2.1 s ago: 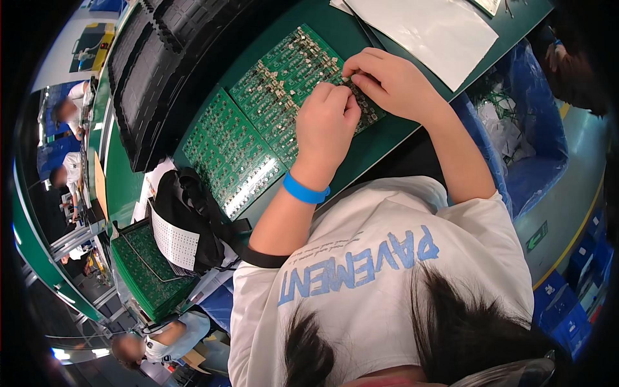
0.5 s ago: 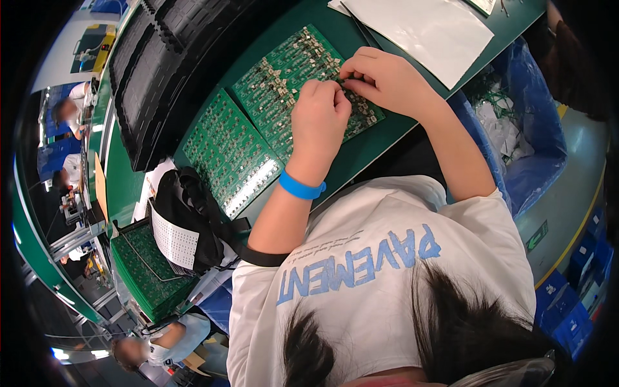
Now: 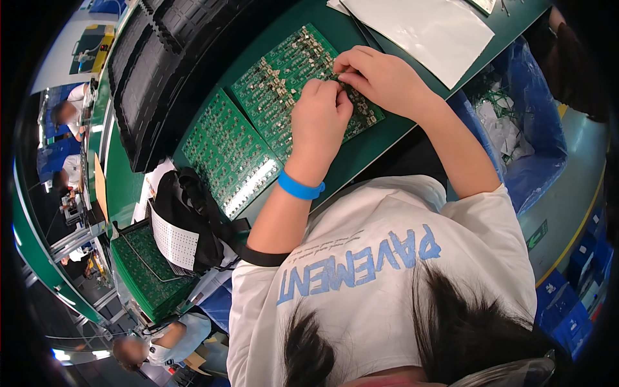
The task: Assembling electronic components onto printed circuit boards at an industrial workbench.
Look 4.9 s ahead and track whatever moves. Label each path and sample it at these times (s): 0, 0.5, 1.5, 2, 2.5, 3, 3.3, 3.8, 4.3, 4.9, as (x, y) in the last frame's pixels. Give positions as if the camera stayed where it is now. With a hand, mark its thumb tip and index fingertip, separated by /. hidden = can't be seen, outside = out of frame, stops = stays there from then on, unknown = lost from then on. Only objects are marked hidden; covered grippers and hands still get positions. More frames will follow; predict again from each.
left hand: (350, 94)/(347, 92) (348, 95)/(346, 94) (344, 87)/(343, 83) (351, 99)/(349, 89) (360, 99)/(355, 95) (359, 97)/(356, 93) (362, 100)/(359, 95) (359, 100)/(357, 94) (322, 98)/(322, 90) (284, 168)/(271, 156)
right hand: (354, 76)/(351, 65) (352, 80)/(351, 75) (376, 58)/(366, 51) (362, 67)/(355, 60) (363, 74)/(357, 69) (362, 74)/(357, 69) (362, 74)/(359, 70) (364, 75)/(355, 72) (366, 64)/(354, 60) (473, 383)/(462, 381)

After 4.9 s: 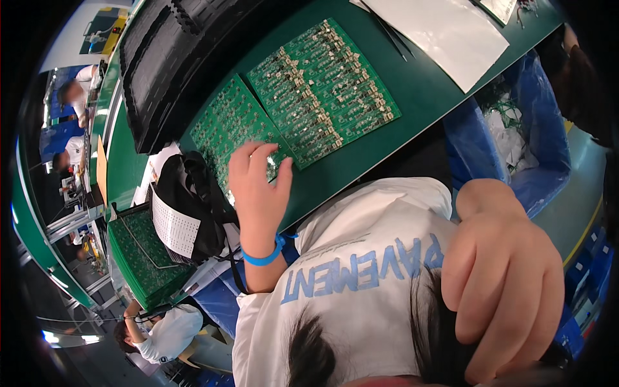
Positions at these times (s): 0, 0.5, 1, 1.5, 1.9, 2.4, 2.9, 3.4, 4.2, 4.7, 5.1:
green circuit board panel with metal connectors: (323, 91) (323, 91) (338, 92) (347, 97) (347, 99) (346, 99) (350, 93) (557, 107) (505, 99) (522, 73) (380, 94)
left hand: (293, 160)/(282, 146) (318, 165)/(306, 138) (330, 169)/(326, 151) (327, 166)/(327, 156) (321, 105)/(319, 100) (317, 107)/(317, 104) (256, 119)/(254, 107) (258, 126)/(248, 105) (273, 121)/(273, 103) (388, 120)/(389, 92) (371, 139)/(369, 110)
right hand: (488, 378)/(474, 378) (394, 92)/(389, 73) (406, 82)/(397, 58) (408, 82)/(391, 69) (406, 85)/(390, 72) (407, 85)/(389, 72) (423, 82)/(403, 66) (588, 155)/(585, 135) (532, 107)/(532, 97) (567, 140)/(565, 118) (452, 132)/(443, 127)

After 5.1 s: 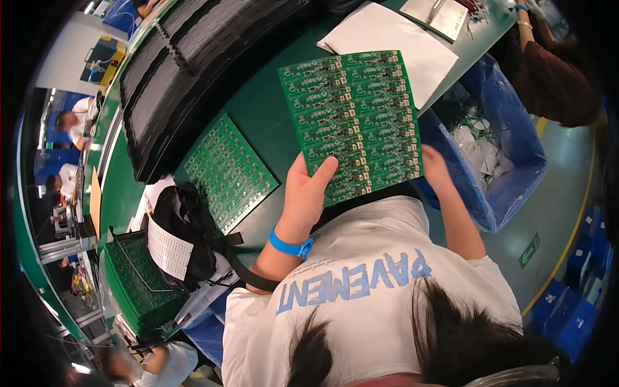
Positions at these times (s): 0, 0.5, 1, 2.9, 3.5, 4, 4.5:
green circuit board panel with metal connectors: (353, 124) (318, 124) (322, 128) (318, 128) (316, 128) (308, 116) (426, 44)
left hand: (341, 155)/(339, 133) (309, 152)/(305, 137) (311, 155)/(308, 138) (310, 160)/(304, 144) (310, 158)/(305, 143) (296, 163)/(289, 143) (353, 185)/(337, 147)
right hand: (421, 149)/(414, 148) (405, 168)/(402, 180) (404, 165)/(407, 172) (400, 168)/(408, 171) (398, 167)/(410, 173) (388, 199)/(382, 195) (402, 94)/(401, 71)

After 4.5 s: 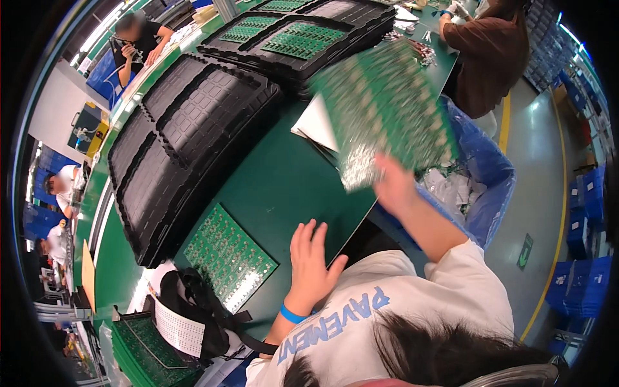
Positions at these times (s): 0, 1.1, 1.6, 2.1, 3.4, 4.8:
green circuit board panel with metal connectors: (384, 114) (413, 43) (470, 73) (464, 77) (411, 36) (420, 56)
left hand: (341, 256)/(321, 226) (350, 260)/(342, 230) (347, 260)/(341, 230) unknown
right hand: (370, 167)/(366, 146) (402, 50)/(399, 49) (452, 82)/(453, 80) (454, 92)/(452, 94) (417, 50)/(418, 51) (426, 62)/(410, 51)

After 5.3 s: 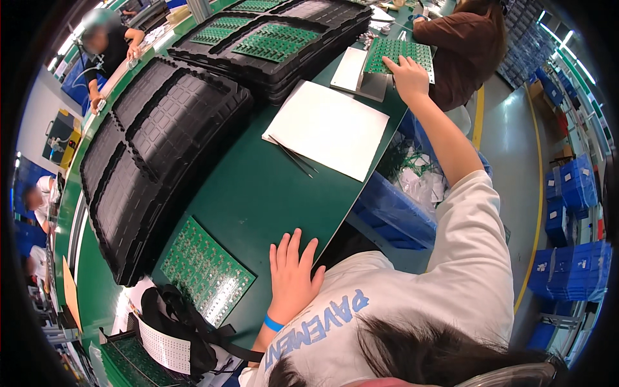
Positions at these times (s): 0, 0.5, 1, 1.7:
green circuit board panel with metal connectors: (399, 59) (414, 57) (440, 78) (455, 73)
right hand: (404, 67)/(390, 56) (422, 66)/(406, 49) (447, 96)/(435, 86) (479, 93)/(475, 71)

